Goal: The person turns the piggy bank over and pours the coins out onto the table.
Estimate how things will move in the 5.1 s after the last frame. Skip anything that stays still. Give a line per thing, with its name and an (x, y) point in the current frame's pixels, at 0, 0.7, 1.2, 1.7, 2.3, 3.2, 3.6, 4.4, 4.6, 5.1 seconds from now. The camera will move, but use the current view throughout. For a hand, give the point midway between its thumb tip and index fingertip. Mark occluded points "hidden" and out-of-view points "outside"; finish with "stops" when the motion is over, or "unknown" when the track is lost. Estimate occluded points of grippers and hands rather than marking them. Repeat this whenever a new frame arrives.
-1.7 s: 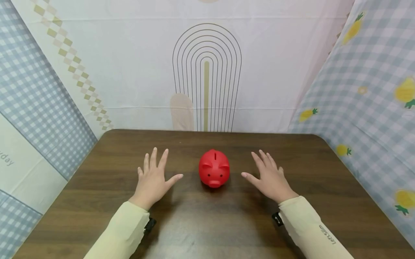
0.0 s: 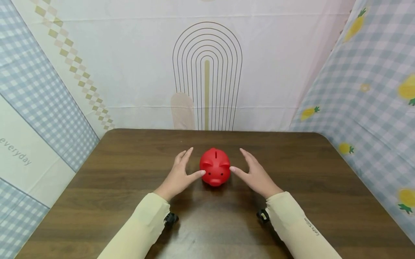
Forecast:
left hand: (200, 159) (206, 161) (209, 163) (211, 165) (212, 165) (212, 164) (213, 164) (213, 159) stops
right hand: (236, 158) (231, 159) (226, 162) (223, 163) (222, 164) (222, 165) (222, 164) (224, 159) stops

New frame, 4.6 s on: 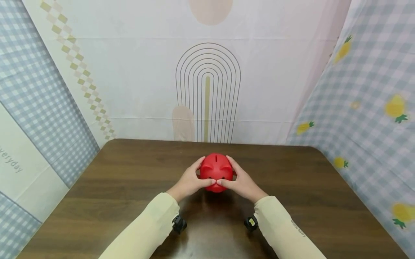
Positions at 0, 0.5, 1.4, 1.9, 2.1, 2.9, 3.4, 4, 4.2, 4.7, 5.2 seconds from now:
red piggy bank: (216, 172) (218, 171) (219, 171) (221, 172) (223, 174) (225, 175) (224, 177) (223, 179) (224, 180) (223, 180) (220, 178)
left hand: (212, 168) (214, 167) (215, 166) (216, 170) (217, 174) (218, 177) (219, 180) (220, 182) (221, 183) (221, 183) (218, 180)

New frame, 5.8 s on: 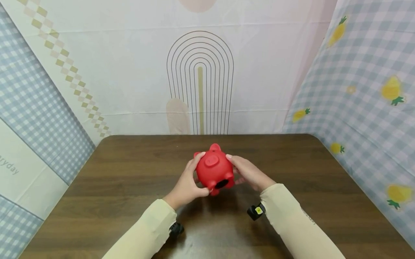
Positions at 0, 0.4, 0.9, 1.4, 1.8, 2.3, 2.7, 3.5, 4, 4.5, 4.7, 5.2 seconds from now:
red piggy bank: (215, 169) (212, 167) (210, 165) (209, 164) (209, 164) (209, 161) (209, 160) (208, 161) (208, 162) (207, 164) stops
black round plug: (222, 184) (220, 179) (219, 176) (218, 174) (218, 172) (218, 170) (219, 170) (218, 169) (217, 169) (216, 171) stops
left hand: (211, 169) (208, 167) (205, 164) stops
right hand: (226, 158) (229, 156) (230, 158) (230, 163) (227, 170) (224, 170) (221, 171) (220, 169) (219, 169) (219, 170) (219, 172) (218, 175)

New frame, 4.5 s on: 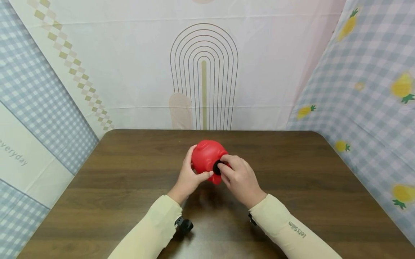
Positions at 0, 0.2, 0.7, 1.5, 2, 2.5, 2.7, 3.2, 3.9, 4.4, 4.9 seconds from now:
black round plug: (219, 168) (218, 168) (219, 170) (219, 169) (222, 169) (229, 169) (231, 169) (238, 166) (246, 164) (249, 165) (252, 166)
right hand: (221, 167) (221, 168) (220, 172) (221, 168) (222, 170) (231, 168) (233, 168) (240, 166) (249, 165) (252, 166) (255, 166)

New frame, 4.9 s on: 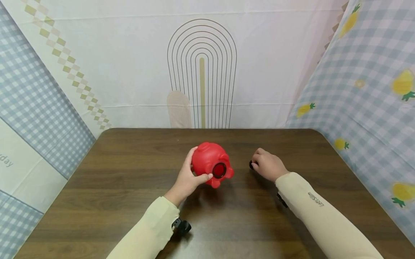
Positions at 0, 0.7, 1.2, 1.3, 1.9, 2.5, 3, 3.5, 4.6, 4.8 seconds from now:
right hand: (254, 165) (256, 166) (257, 167) (257, 167) (258, 167) (258, 168) (255, 166) (250, 164) (237, 159) (234, 159)

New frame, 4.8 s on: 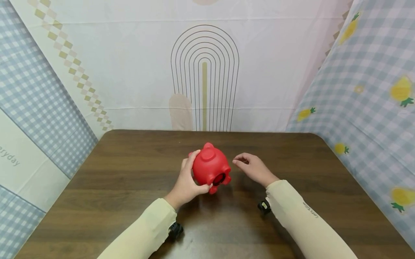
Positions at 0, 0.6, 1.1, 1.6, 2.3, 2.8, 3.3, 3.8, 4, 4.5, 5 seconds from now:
red piggy bank: (211, 167) (212, 168) (213, 168) (216, 170) (218, 172) (218, 173) (217, 172) (218, 171) stops
left hand: (209, 167) (210, 168) (212, 170) (214, 172) (216, 175) (215, 176) (214, 175) (213, 173) (211, 172) (208, 166) (207, 163)
right hand: (235, 161) (227, 158) (224, 156) (223, 157) (225, 161) (225, 165) (225, 165) (227, 163) (230, 162) stops

